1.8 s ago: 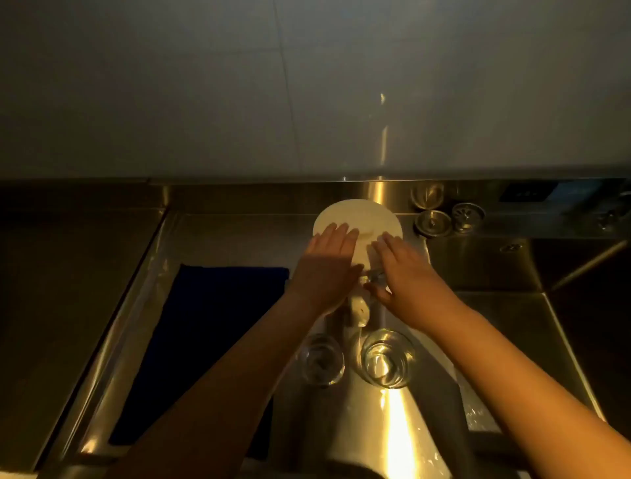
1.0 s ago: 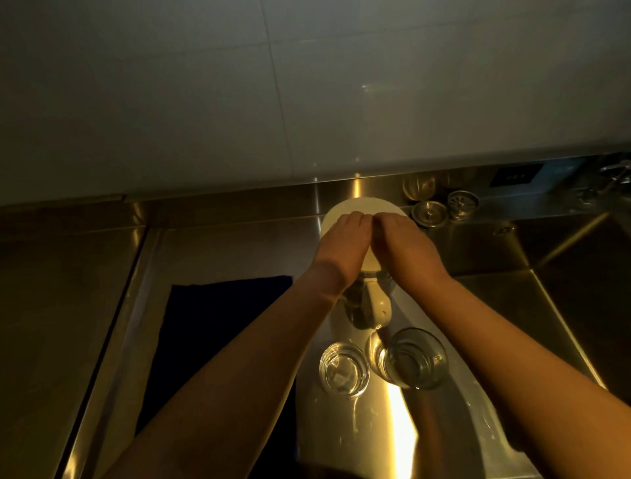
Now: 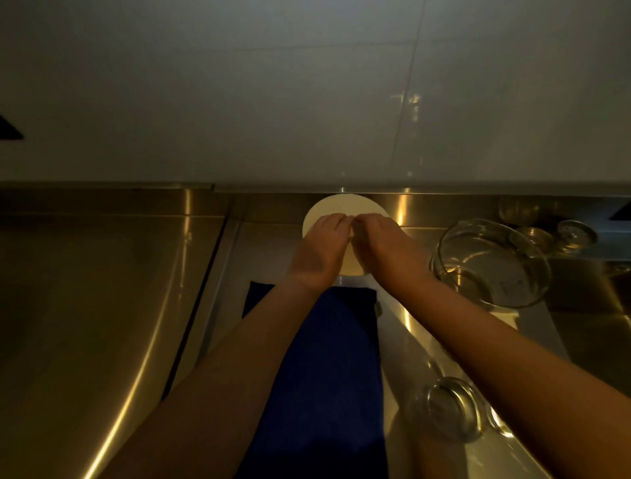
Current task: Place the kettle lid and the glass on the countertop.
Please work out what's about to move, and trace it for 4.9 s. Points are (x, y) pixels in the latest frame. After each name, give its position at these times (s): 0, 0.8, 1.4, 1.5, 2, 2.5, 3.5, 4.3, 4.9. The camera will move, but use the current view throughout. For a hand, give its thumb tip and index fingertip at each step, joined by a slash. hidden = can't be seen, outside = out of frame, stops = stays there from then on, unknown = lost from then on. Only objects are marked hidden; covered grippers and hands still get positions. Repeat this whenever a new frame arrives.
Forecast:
round cream kettle lid: (347, 234) (340, 255) stops
glass kettle with cream handle and base: (485, 275) (485, 275) (485, 275) (485, 275) (485, 275) (485, 275) (481, 277) (334, 335) (312, 377)
left hand: (347, 245)/(346, 216) (339, 260)/(343, 238) (341, 257)/(343, 238) (340, 260)/(343, 237) (402, 256)/(400, 212) (477, 316)/(486, 280) (473, 307)/(470, 294) (312, 377)/(318, 359) (286, 437)/(293, 419)
right hand: (355, 245)/(356, 218) (352, 271)/(348, 244) (355, 276)/(349, 243) (354, 278)/(349, 244) (402, 265)/(406, 222) (494, 341)/(497, 285) (509, 397)/(497, 309) (338, 457)/(325, 361) outside/(302, 417)

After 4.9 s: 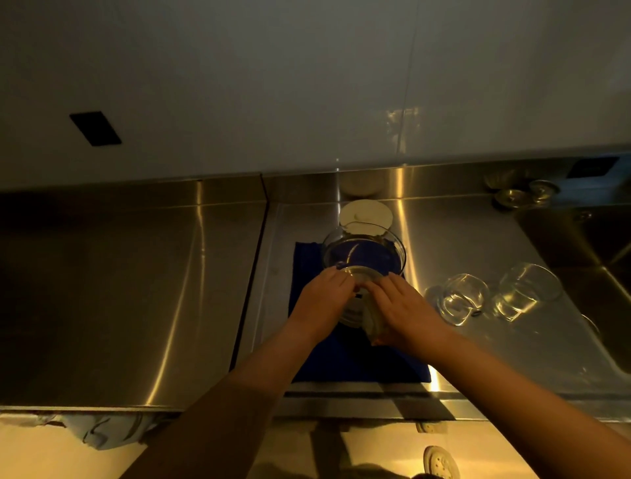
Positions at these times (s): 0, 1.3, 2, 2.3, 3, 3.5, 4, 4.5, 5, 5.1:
glass kettle with cream handle and base: (364, 269) (365, 268) (353, 269) (344, 271) (370, 246) (373, 245) (370, 244) (376, 242) (383, 232) (380, 232)
left hand: (354, 296)/(357, 284) (364, 278)/(369, 236) (342, 266)/(355, 223) (325, 268)/(339, 227) (353, 242)/(360, 211) (349, 247)/(357, 210) (349, 245)/(354, 209) (357, 246)/(365, 216) (363, 231)/(362, 212) (355, 230)/(355, 213)
right hand: (373, 353)/(362, 286) (375, 280)/(374, 231) (358, 285)/(352, 245) (342, 286)/(332, 260) (388, 257)/(364, 212) (361, 245)/(356, 216) (357, 251)/(356, 202) (351, 260)/(379, 206) (364, 249)/(369, 198) (361, 248)/(363, 201)

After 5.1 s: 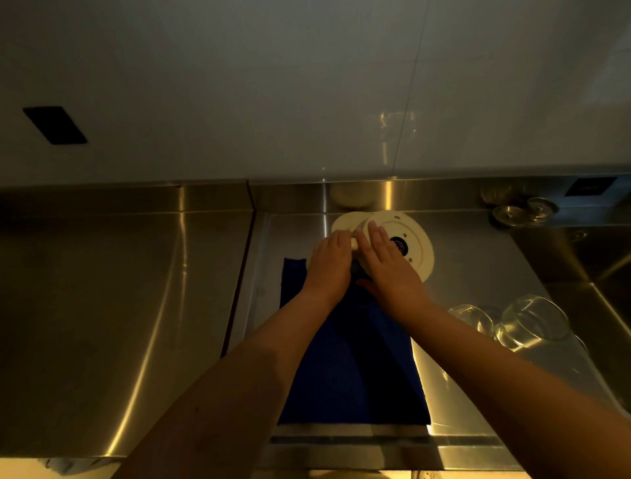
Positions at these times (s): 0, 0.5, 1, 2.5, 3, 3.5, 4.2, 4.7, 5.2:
glass kettle with cream handle and base: (379, 257) (361, 258) (357, 259) stops
tall clear drinking glass: (530, 323) (530, 323) (530, 323) (530, 323) (543, 320) (544, 301) (380, 388) (370, 393) (380, 391)
left hand: (352, 257)/(352, 237) (320, 278)/(339, 229) (337, 271)/(339, 233) (546, 336)/(531, 292) (552, 334)/(547, 284) (543, 327)/(548, 263) (372, 412)/(379, 349) (358, 415)/(365, 361) (363, 417)/(393, 383)
right hand: (358, 277)/(363, 226) (369, 283)/(361, 243) (370, 282)/(362, 246) (554, 346)/(532, 294) (546, 341)/(543, 300) (541, 334)/(546, 283) (365, 424)/(375, 365) (353, 423)/(367, 364) (363, 414)/(380, 348)

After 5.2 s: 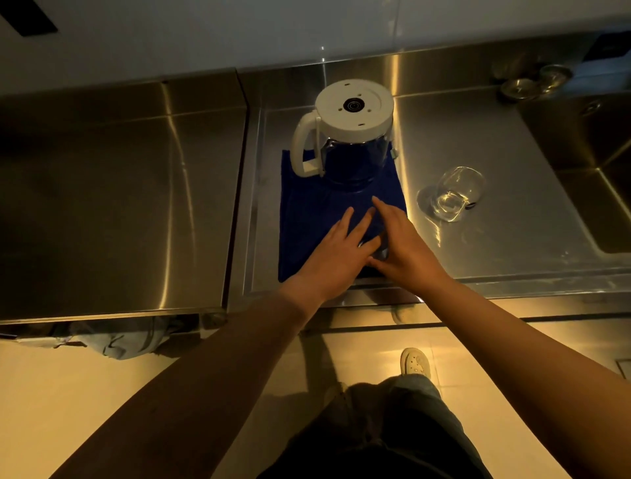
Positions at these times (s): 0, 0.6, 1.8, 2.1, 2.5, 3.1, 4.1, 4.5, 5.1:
tall clear drinking glass: (376, 243) (370, 240) (370, 237) (367, 230) (364, 214) (371, 207) (365, 213) stops
short clear drinking glass: (457, 194) (457, 194) (457, 194) (457, 194) (457, 194) (457, 194) (457, 172) (444, 138) (417, 114)
left hand: (360, 262)/(386, 230) (351, 258)/(366, 216) (341, 251)/(352, 210) (364, 246)/(356, 203) (357, 228)/(354, 185) (370, 221)/(360, 182) (451, 185)/(449, 159) (438, 151)/(438, 128) (416, 72)/(423, 57)
right hand: (360, 259)/(374, 198) (360, 257)/(371, 203) (379, 256)/(381, 215) (367, 247)/(371, 205) (355, 230)/(363, 188) (370, 222)/(374, 182) (452, 184)/(456, 145) (441, 149)/(447, 111) (414, 120)/(422, 86)

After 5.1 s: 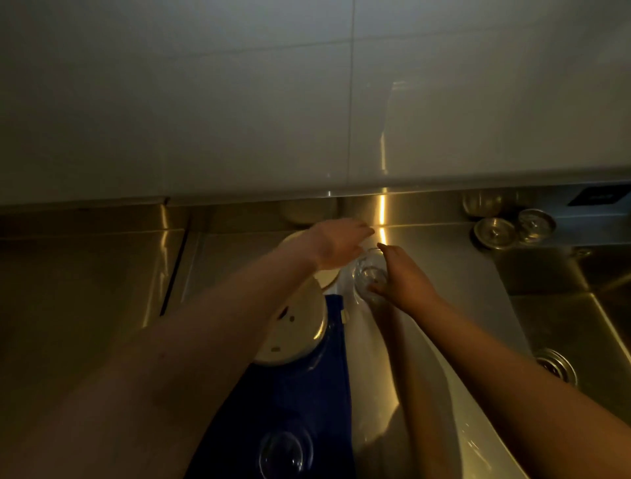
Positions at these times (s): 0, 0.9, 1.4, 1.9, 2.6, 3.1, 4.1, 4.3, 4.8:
round cream kettle lid: (317, 269) (309, 258) (299, 249) (177, 247) outside outside outside outside outside
short clear drinking glass: (373, 274) (354, 259) (352, 251) (296, 218) outside outside outside outside outside
left hand: (364, 243)/(375, 220) (307, 267)/(323, 257) (295, 265)/(316, 247) (180, 262)/(200, 229) outside outside outside outside outside
right hand: (367, 286)/(378, 241) (346, 268)/(361, 230) (339, 260)/(360, 223) (284, 236)/(294, 180) outside outside outside outside outside

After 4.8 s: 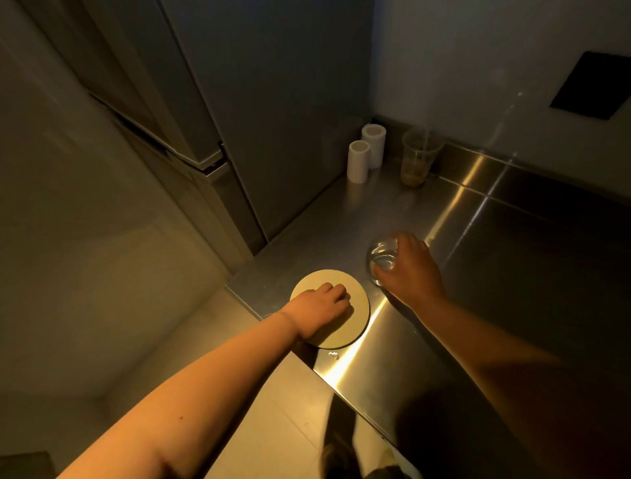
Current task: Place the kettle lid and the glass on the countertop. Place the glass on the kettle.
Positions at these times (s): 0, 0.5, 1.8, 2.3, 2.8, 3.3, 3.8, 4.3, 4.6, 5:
left hand: (328, 318)/(350, 293) (336, 320)/(355, 293) outside unknown
right hand: (371, 268)/(390, 233) (379, 271)/(400, 236) outside unknown

